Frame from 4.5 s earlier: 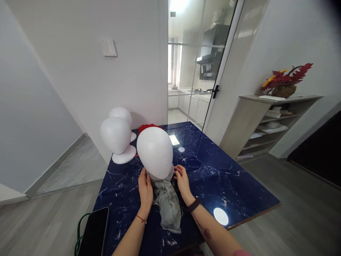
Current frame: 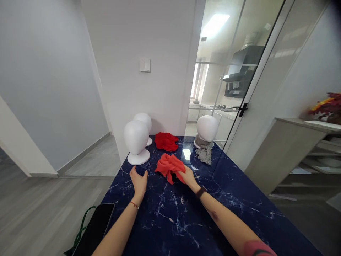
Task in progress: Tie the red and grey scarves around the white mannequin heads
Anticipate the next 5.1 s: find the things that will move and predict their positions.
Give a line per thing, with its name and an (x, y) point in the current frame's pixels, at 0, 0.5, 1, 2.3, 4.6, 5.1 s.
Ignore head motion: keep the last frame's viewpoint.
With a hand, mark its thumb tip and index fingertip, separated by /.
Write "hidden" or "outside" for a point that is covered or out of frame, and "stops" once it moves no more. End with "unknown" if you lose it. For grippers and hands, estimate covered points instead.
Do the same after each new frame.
white mannequin head: (137, 141) (137, 140) (140, 140) (158, 159) stops
coral red scarf: (170, 167) (197, 181) (205, 178) (189, 200) (177, 207) (182, 211)
left hand: (146, 170)/(137, 165) (145, 154)/(133, 151) (149, 154)/(138, 151) unknown
right hand: (177, 169)/(177, 165) (216, 176)/(210, 177) (229, 174)/(223, 171) outside/(152, 230) (230, 192)/(222, 185) (223, 197)/(214, 185)

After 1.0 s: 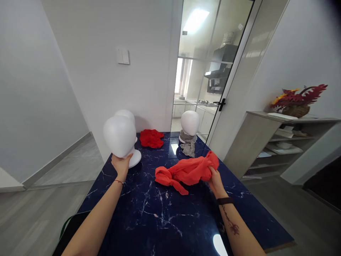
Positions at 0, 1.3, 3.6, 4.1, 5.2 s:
white mannequin head: (121, 139) (140, 158) stops
coral red scarf: (188, 171) (171, 195) (160, 204) (165, 207) (156, 223)
right hand: (208, 165)/(204, 163) outside/(134, 232) (209, 181)/(202, 176) (203, 187)/(195, 177) (167, 226)/(162, 211)

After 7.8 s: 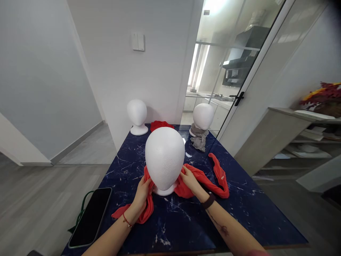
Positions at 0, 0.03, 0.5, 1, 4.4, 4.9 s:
coral red scarf: (185, 186) (185, 185) (188, 178) (183, 189) (154, 189) (157, 189)
left hand: (155, 176)/(154, 178) (154, 176)/(153, 177) (160, 186)/(160, 185) (164, 184)/(157, 174) (150, 179)/(154, 187) (149, 178)/(150, 185)

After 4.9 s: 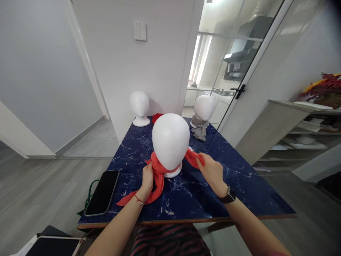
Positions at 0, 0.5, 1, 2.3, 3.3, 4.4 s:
left hand: (153, 161)/(154, 167) (155, 161)/(154, 169) (155, 160)/(156, 167) (157, 162)/(158, 160) (157, 164)/(158, 165) (161, 179)/(162, 179)
right hand: (197, 158)/(198, 155) (194, 160)/(189, 154) (172, 174)/(168, 168) (177, 154)/(174, 151) unknown

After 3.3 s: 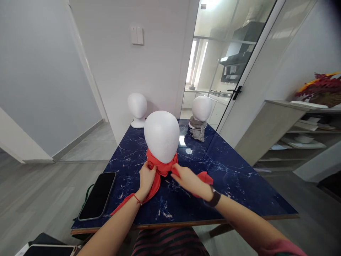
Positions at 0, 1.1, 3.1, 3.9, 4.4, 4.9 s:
coral red scarf: (162, 168) (158, 167) (162, 176) (162, 175) (160, 172) (161, 171)
left hand: (155, 165)/(155, 166) (158, 180)/(160, 180) (163, 172)/(159, 182) (163, 178)/(160, 179) (161, 179)/(160, 179) (161, 174)/(160, 175)

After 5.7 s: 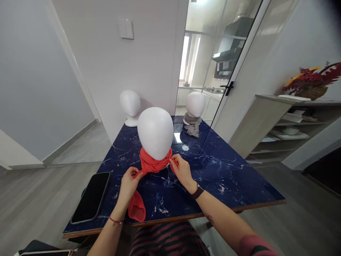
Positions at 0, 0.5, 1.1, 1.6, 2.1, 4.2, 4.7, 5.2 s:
white mannequin head: (156, 136) (156, 136) (156, 136) (157, 134) (230, 119) (212, 119) stops
coral red scarf: (154, 166) (156, 168) (156, 171) (160, 168) (214, 143) (209, 137) stops
left hand: (146, 172)/(140, 174) (159, 173)/(153, 171) (144, 169)/(136, 164) (164, 164)/(156, 157) (208, 178)/(201, 155) (170, 186)/(189, 160) unknown
right hand: (170, 161)/(170, 162) (154, 194)/(156, 190) (183, 151)/(181, 148) (175, 154)/(172, 155) (222, 140)/(219, 140) (169, 155)/(167, 147) (157, 131)/(157, 126) (161, 131)/(163, 131)

